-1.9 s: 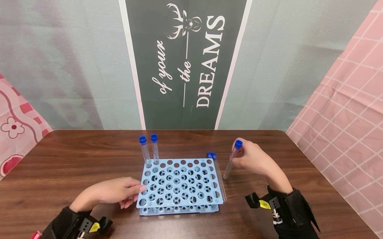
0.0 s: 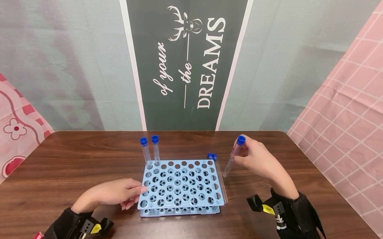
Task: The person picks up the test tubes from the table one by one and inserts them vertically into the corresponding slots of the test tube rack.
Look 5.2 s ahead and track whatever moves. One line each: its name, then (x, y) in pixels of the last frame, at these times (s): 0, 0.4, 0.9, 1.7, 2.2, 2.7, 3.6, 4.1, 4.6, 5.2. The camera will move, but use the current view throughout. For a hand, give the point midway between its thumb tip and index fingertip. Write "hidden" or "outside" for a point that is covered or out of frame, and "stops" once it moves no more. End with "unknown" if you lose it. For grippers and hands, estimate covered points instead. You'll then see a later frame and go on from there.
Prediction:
clear test tube with blue cap: (233, 157) (232, 156) (230, 154) (226, 153) (220, 152) (210, 154) (201, 154) (196, 154) (192, 154) (188, 153)
right hand: (238, 156) (237, 155) (235, 154) (232, 151) (226, 149) (215, 152) (206, 152) (200, 152) (197, 152) (191, 152)

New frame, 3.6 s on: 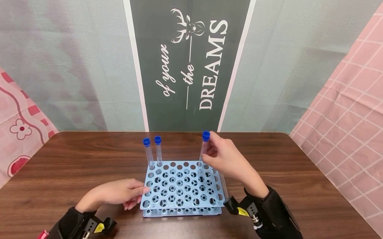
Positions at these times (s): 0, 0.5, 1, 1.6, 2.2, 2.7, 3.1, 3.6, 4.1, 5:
clear test tube with blue cap: (203, 155) (198, 155) (194, 155) (190, 154) (186, 153) (180, 152) (178, 150) (174, 148) (171, 147) (167, 149)
right hand: (208, 153) (202, 153) (199, 153) (193, 153) (189, 151) (184, 149) (181, 149) (177, 147) (173, 147) (170, 147)

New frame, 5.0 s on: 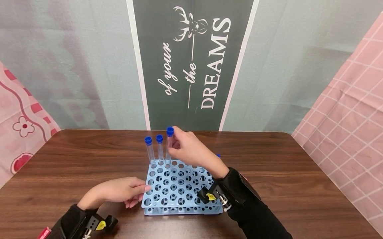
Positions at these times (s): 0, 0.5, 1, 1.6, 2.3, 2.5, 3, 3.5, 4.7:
clear test tube with blue cap: (169, 147) (168, 152) (168, 155) stops
right hand: (172, 146) (170, 150) (170, 153) (170, 155) (170, 155) (171, 156) (173, 159) (179, 162) (200, 162)

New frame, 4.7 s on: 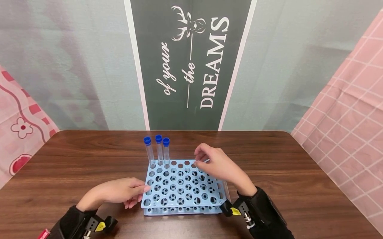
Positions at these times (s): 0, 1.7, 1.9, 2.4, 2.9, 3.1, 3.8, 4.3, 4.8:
right hand: (199, 162) (226, 164) (226, 166) (228, 171) (228, 175) stops

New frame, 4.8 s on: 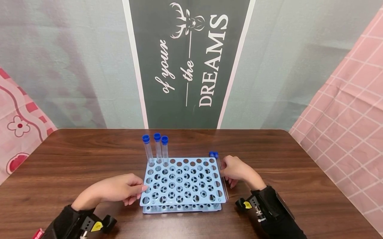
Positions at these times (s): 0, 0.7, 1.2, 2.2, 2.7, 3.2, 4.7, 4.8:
clear test tube with blue cap: (222, 177) (223, 176) (223, 176) (224, 176) (225, 175) (226, 172) (227, 163) (227, 163)
right hand: (226, 176) (227, 176) (227, 176) (228, 176) (228, 175) (228, 173) (231, 164) (231, 163)

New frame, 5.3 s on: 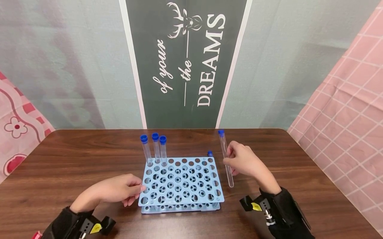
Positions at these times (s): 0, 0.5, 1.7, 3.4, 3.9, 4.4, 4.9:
clear test tube with blue cap: (226, 159) (226, 156) (227, 154) (218, 153) (217, 153) (214, 152) (210, 153)
right hand: (231, 160) (232, 158) (232, 158) (224, 158) (220, 157) (217, 157) (213, 157)

